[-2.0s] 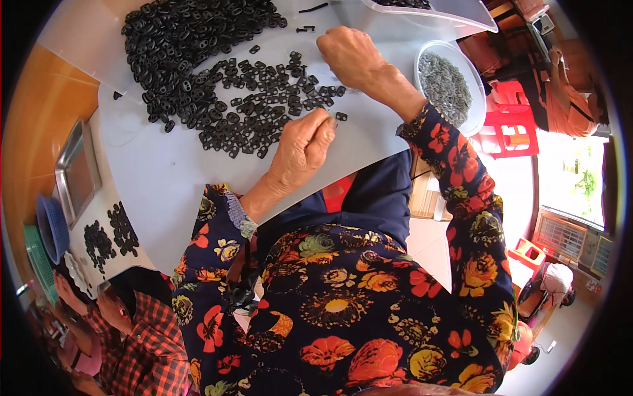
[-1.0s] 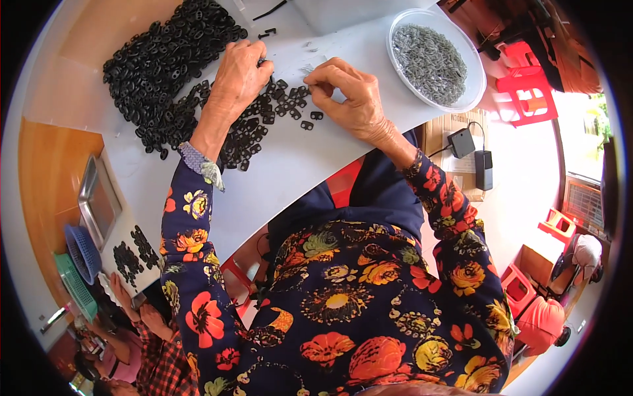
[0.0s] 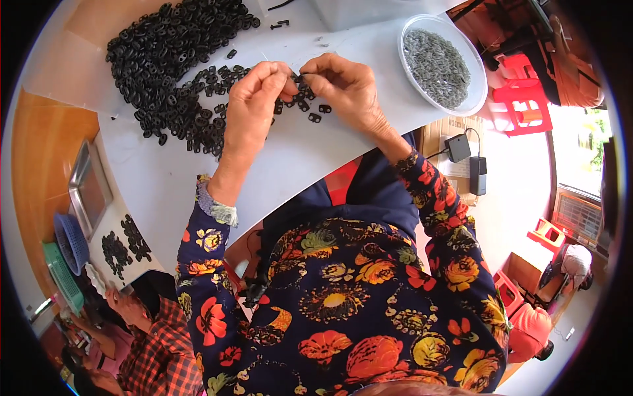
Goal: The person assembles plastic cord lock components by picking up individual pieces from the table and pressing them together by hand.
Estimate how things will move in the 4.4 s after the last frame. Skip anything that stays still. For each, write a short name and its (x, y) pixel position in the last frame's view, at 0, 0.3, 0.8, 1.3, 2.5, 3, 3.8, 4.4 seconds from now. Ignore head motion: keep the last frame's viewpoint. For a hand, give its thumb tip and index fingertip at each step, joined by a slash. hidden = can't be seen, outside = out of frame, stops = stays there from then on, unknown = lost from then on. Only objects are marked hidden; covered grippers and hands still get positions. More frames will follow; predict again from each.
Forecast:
left hand: (282, 75)/(288, 74) (288, 83)/(299, 86) (299, 84)/(305, 85) (294, 89)/(300, 89) (292, 95)/(295, 93) (290, 92)/(292, 90) (295, 95)/(300, 91) (232, 87)/(233, 86)

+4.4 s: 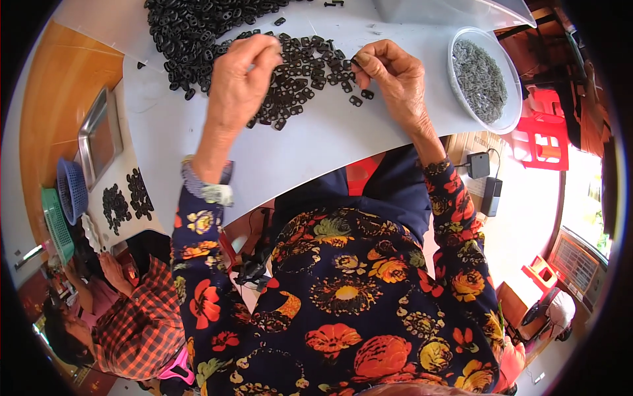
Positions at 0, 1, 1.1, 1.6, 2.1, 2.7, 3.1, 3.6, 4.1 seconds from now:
black plastic cord lock insert: (356, 62) (347, 61) (349, 59) (345, 59) (347, 58) (375, 41) (388, 37) (398, 34) (371, 41)
black oval cord lock shell: hidden (326, 57) (328, 56) (333, 62) (339, 68) hidden hidden hidden hidden
black oval cord lock shell: hidden hidden hidden hidden hidden hidden (380, 64) (377, 65) (364, 58)
left hand: (278, 52)/(279, 52) (319, 53)/(329, 55) (323, 54)/(332, 54) (330, 69)/(335, 68) (331, 64)/(338, 66) (296, 37)/(299, 33) (331, 41)/(335, 38) (363, 74)/(369, 62) (354, 59)/(355, 53)
right hand: (360, 57)/(356, 57) (354, 58)/(345, 61) (356, 56)/(346, 59) (354, 53)/(343, 57) (356, 51)/(346, 58) (382, 42)/(372, 39) (395, 38)/(385, 33) (409, 36)/(400, 33) (381, 40)/(371, 41)

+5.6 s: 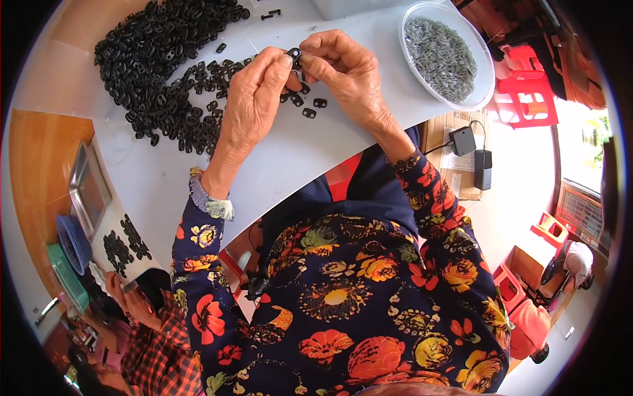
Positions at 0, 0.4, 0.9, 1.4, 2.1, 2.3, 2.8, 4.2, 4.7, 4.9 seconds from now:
black oval cord lock shell: (294, 55) (288, 71) (290, 80) (293, 83) (294, 82) (296, 79) hidden hidden hidden hidden
bunch of black cord lock shells: hidden hidden hidden hidden hidden hidden (171, 116) (184, 87) (174, 87) (193, 91)
left hand: (286, 54)/(292, 65) (280, 67)/(279, 82) (280, 76)/(278, 86) (283, 79)/(283, 84) (284, 74)/(283, 85) (285, 70)/(282, 83) (299, 92)/(301, 105) (371, 100)/(371, 97) (384, 97)/(383, 95) (382, 99)/(381, 96)
right hand: (309, 59)/(306, 49) (292, 81)/(289, 61) (287, 96)/(288, 70) (292, 94)/(291, 73) (293, 91)/(294, 73) (292, 91)/(294, 71) outside (217, 87)/(213, 80) (198, 95)/(191, 91) (179, 75)/(178, 66)

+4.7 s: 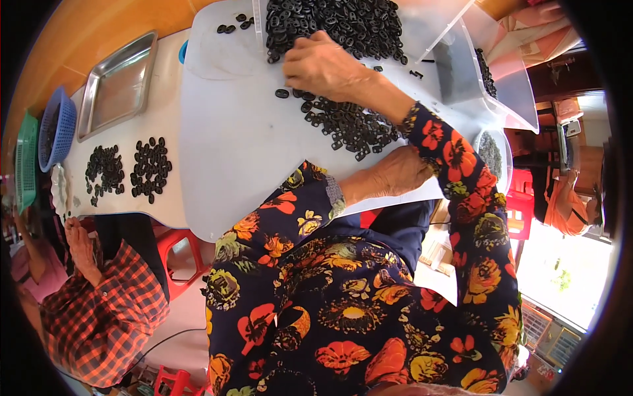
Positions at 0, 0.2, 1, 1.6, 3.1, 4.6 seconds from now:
bunch of black cord lock shells: (289, 54) (311, 71) (332, 75) stops
small black plastic piece: hidden hidden (347, 77) (356, 79) (389, 64) hidden
left hand: (437, 166)/(433, 164) (433, 167)/(429, 164) (417, 163)/(407, 165) (407, 149)/(401, 158) (374, 128)/(381, 119) (364, 89)/(372, 84)
right hand: (297, 77)/(293, 69) (303, 48)/(305, 41) (346, 82)/(343, 71) (364, 86)/(358, 76) (403, 76)/(401, 75) (414, 136)/(417, 126)

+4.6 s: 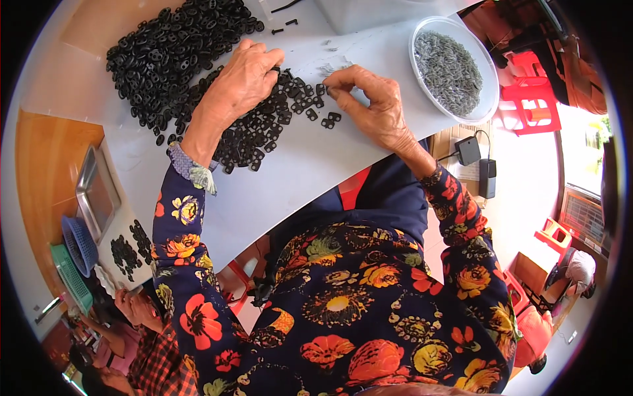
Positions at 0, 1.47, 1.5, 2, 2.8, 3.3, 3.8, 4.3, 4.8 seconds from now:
black plastic cord lock insert: (276, 69) (301, 89) (301, 89) (302, 92) (300, 96) (298, 97) (295, 86) (306, 78) (298, 89)
small metal spring: (325, 85) (300, 80) (300, 80) (297, 84) hidden hidden (294, 80) (310, 70) (301, 81)
left hand: (267, 74)/(272, 63) (297, 93)/(299, 91) (297, 94)/(299, 93) (297, 96)/(298, 94) (296, 97)/(297, 94) (295, 100)/(297, 96) (279, 82)/(284, 77) (263, 114)/(265, 98) (264, 100)/(263, 97)
right hand: (337, 92)/(331, 81) (310, 80)/(304, 69) (310, 80)/(304, 69) (306, 83)/(303, 85) (301, 85)/(304, 86) (300, 83)/(301, 84) (303, 81)/(300, 78) (306, 78)/(301, 73) (300, 87)/(294, 81)

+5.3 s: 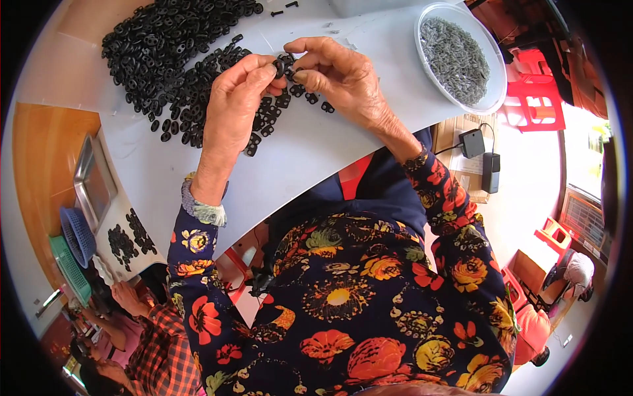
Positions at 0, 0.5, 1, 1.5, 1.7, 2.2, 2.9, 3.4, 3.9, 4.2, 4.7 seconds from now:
black plastic cord lock insert: (290, 73) (290, 74) (294, 72) (293, 74) (290, 76) (292, 73) (294, 70) (299, 63) (301, 66) (296, 69) (294, 72)
black oval cord lock shell: (278, 68) (285, 64) (287, 63) (286, 71) (284, 72) (283, 70) (286, 61) (293, 57) (296, 56) (288, 58) (292, 63)
left hand: (268, 65)/(284, 63) (280, 61)/(284, 63) (281, 67)/(285, 63) (283, 80)/(287, 70) (279, 78)/(282, 69) (274, 67)/(281, 57) (279, 57)/(285, 48) (289, 53)/(293, 44) (287, 54)/(293, 65) (283, 57)/(286, 72) (284, 59)/(286, 76)
right hand: (301, 76)/(290, 53) (298, 77)/(291, 54) (302, 70)/(296, 52) (302, 71)/(292, 60) (301, 77)/(293, 67) (301, 73)/(291, 60) (305, 71)/(296, 54) (310, 65)/(301, 45) (313, 63)/(304, 44) (308, 70)/(299, 50) (309, 72)/(298, 53)

